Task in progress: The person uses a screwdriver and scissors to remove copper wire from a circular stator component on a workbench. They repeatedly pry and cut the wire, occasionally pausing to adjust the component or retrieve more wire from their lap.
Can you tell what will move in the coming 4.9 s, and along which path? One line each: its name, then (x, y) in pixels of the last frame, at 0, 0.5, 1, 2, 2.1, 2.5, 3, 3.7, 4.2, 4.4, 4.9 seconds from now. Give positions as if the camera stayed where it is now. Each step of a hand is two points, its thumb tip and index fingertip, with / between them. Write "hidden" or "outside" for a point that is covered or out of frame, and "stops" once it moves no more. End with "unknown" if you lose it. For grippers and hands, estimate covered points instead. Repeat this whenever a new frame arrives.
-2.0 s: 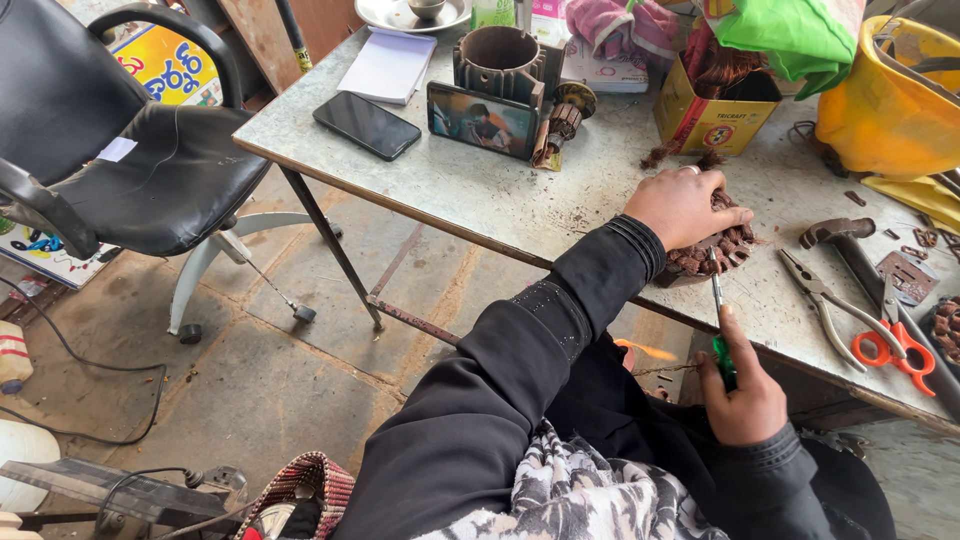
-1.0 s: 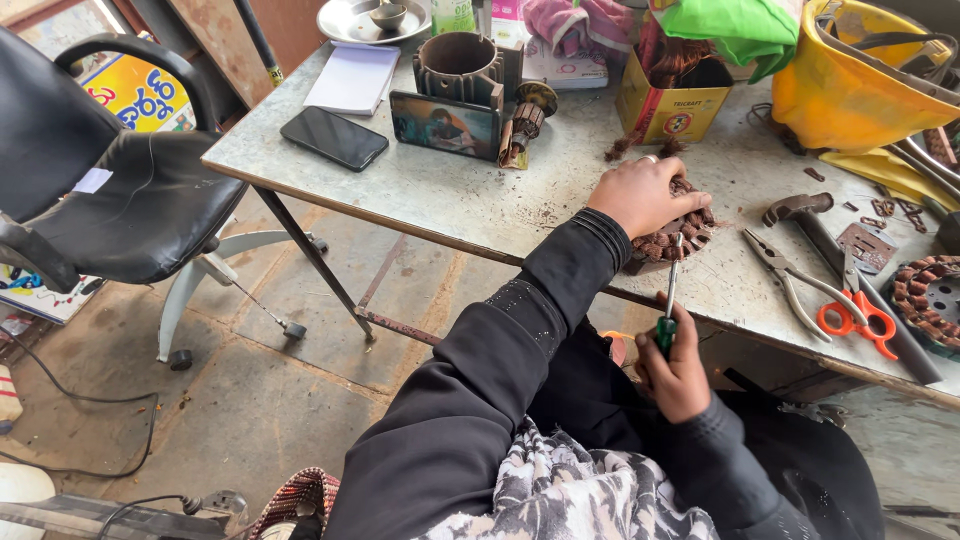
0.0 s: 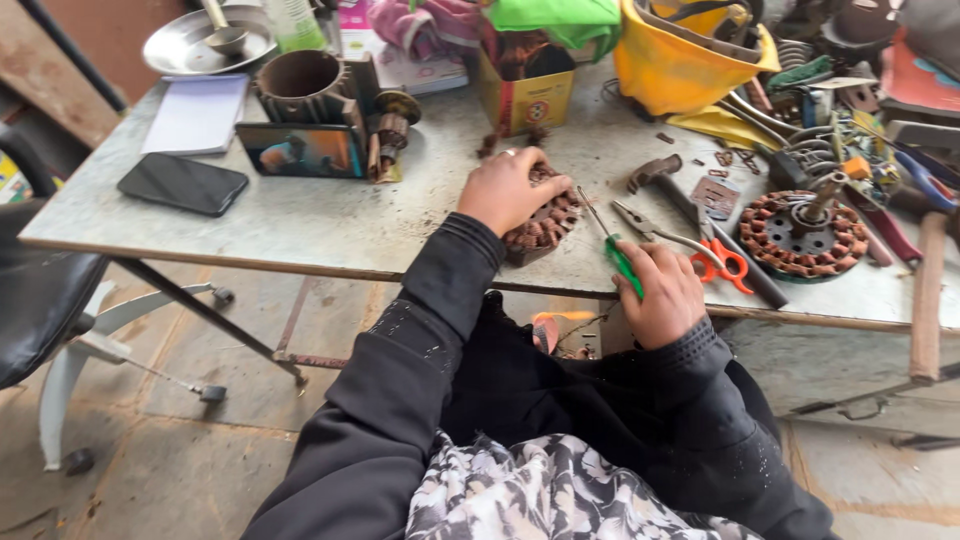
round stator with frayed copper windings: (537, 214) (534, 216) (530, 211) (527, 192) (527, 190) (533, 187) (572, 191) (538, 191) (536, 200) (534, 204) (526, 202)
left hand: (569, 183)/(541, 166) (567, 185)/(537, 165) (564, 178)/(531, 145) (530, 165)/(489, 176) (528, 164)/(492, 175) (532, 161)/(504, 151) (588, 184)/(561, 143) (536, 212)/(552, 182) (532, 234)/(552, 193) (541, 253)/(556, 185) (633, 394)/(660, 362)
right hand: (620, 277)/(625, 240) (665, 247)/(663, 229) (638, 292)/(639, 269) (582, 334)/(576, 327) (580, 336)/(573, 328) (575, 340)/(569, 333) (575, 342)/(568, 334) (573, 343)/(566, 336) (575, 350)/(567, 343) (574, 354)/(566, 346) (598, 326)/(559, 322)

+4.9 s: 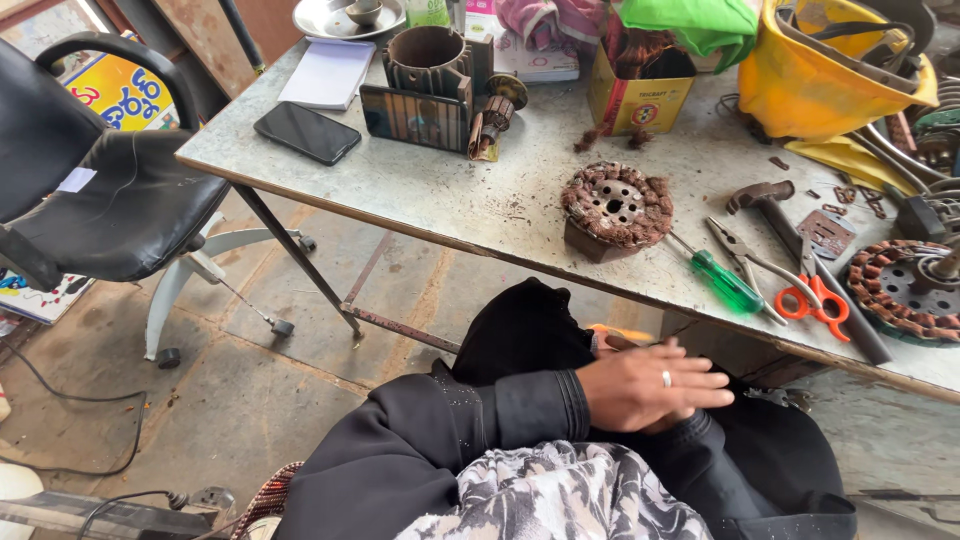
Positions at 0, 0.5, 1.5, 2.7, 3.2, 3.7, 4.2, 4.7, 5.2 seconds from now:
green-handled screwdriver: (711, 270) (711, 270) (732, 282) (716, 232) stops
left hand: (690, 422)/(728, 396) (637, 433)/(672, 368) (551, 258)/(546, 250) (561, 206)/(582, 165) (568, 202)/(572, 187) (561, 210)/(573, 187) (561, 184)/(571, 180) (560, 188)/(576, 164) (559, 176)/(573, 149)
right hand: (664, 347)/(622, 334) (700, 340)/(626, 326) (658, 279)/(658, 270) (665, 270)/(670, 232) (681, 257)/(667, 235) (681, 273)/(667, 248) (685, 248)/(682, 223) (684, 250)/(682, 207) (687, 236)/(689, 206)

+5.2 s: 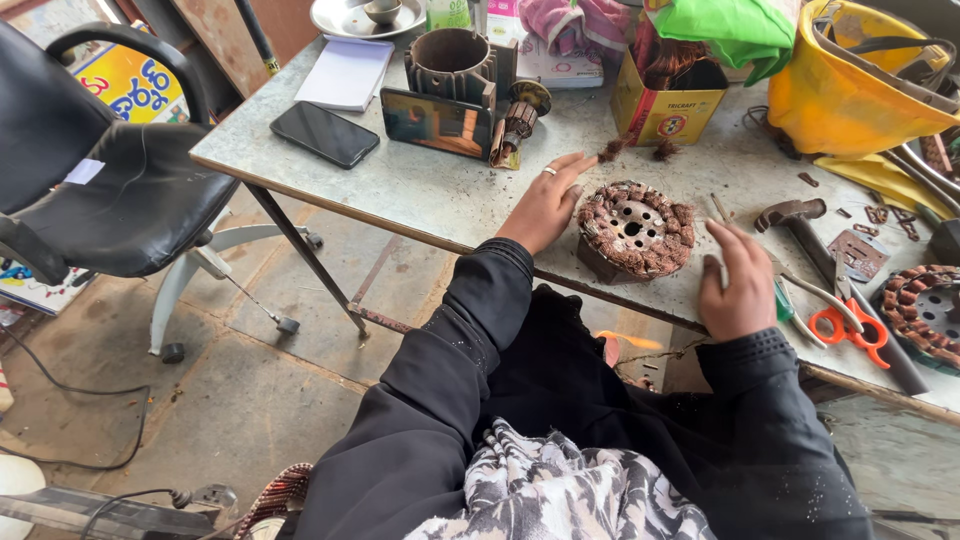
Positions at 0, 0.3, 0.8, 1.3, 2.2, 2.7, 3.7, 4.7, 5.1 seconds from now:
left hand: (580, 185)/(595, 158) (571, 183)/(576, 159) (564, 176)/(574, 170) (572, 189)/(581, 173) (585, 182)/(585, 183) (634, 286)/(629, 253) (626, 265)/(624, 251) (627, 270)/(622, 265) (630, 273)/(631, 262)
right hand: (712, 251)/(715, 221) (700, 266)/(701, 233) (697, 296)/(694, 272) (768, 308)/(774, 285) (755, 294)/(766, 269) (652, 279)/(649, 257) (639, 272)/(639, 259) (646, 272)/(650, 260) (652, 270)/(672, 219)

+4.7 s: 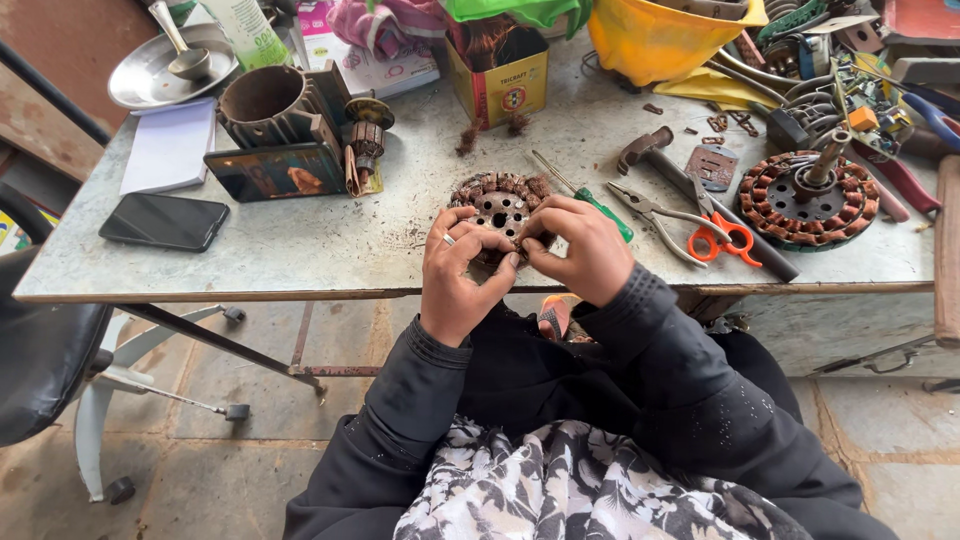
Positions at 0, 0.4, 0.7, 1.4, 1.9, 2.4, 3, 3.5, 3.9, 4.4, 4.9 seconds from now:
orange-handled scissors: (715, 226) (715, 226) (715, 226) (715, 226) (701, 221) (719, 229) (598, 305) (575, 278) (588, 286) (606, 355) (575, 343)
metal long-nose pliers: (655, 214) (655, 214) (655, 214) (638, 219) (627, 223) stops
left hand: (510, 254)/(504, 251) (514, 255)/(511, 244) (514, 252)/(510, 246) (526, 243)/(521, 240) (525, 243)/(516, 220) (516, 157)/(499, 128) (484, 151)/(504, 141) (500, 167)/(515, 151) (476, 159)/(476, 131) (613, 316)/(629, 315) (603, 291)/(607, 282)
right hand: (530, 248)/(529, 236) (533, 245)/(531, 192) (538, 248)/(542, 195) (647, 216)/(652, 215) (699, 233)/(727, 222) (724, 237)/(731, 220) (626, 334)/(617, 283) (615, 304)/(608, 242) (643, 299)/(616, 262) (687, 346)/(637, 352) (672, 323)/(689, 292)

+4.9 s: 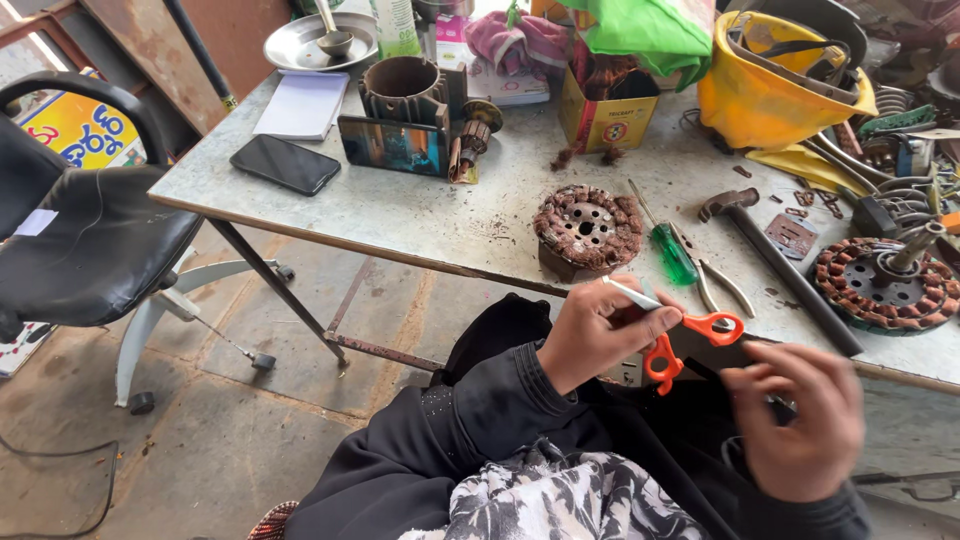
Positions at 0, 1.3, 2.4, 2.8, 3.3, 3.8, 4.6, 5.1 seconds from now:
orange-handled scissors: (675, 327) (693, 338) (630, 320) (632, 325) (659, 289) (631, 315) (653, 288) (636, 306)
left hand: (670, 320)/(675, 314) (604, 246)/(609, 226) (624, 205)/(610, 202) (620, 204)/(605, 202) (619, 200)/(606, 199) stops
right hand: (731, 368)/(755, 343) (688, 373)/(701, 309) (629, 344)/(648, 318) (625, 353)/(632, 298) (655, 321)/(645, 264) (622, 341)/(647, 290) (642, 324)/(653, 268) (645, 322)/(647, 284)

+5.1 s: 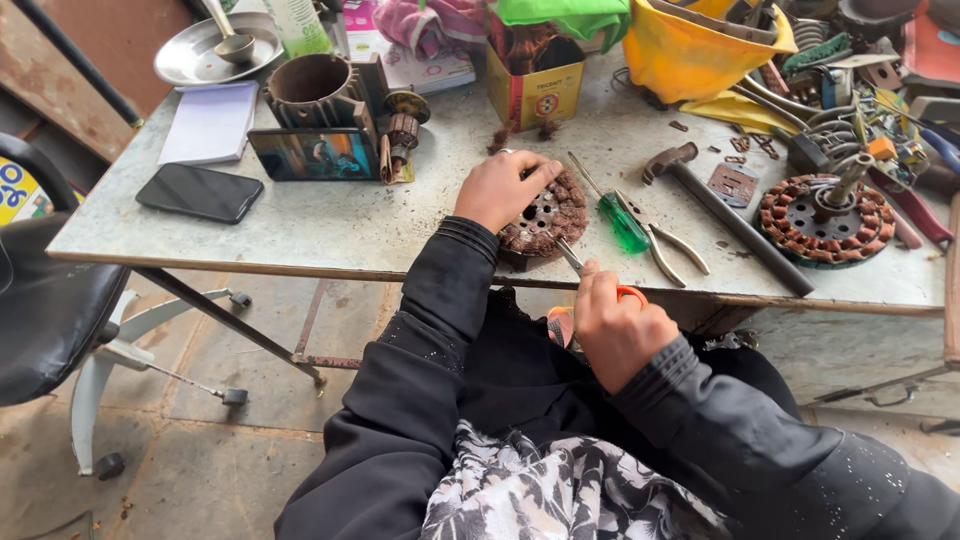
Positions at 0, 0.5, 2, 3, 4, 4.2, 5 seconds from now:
orange-handled scissors: (591, 280) (620, 314) (586, 280) (587, 295) (588, 279) stops
right hand: (603, 294)/(599, 255) (620, 349)/(624, 293) (576, 274)/(577, 282) (595, 299)/(576, 294) (581, 283)/(578, 282) (594, 277)/(579, 277) (597, 271)/(557, 297)

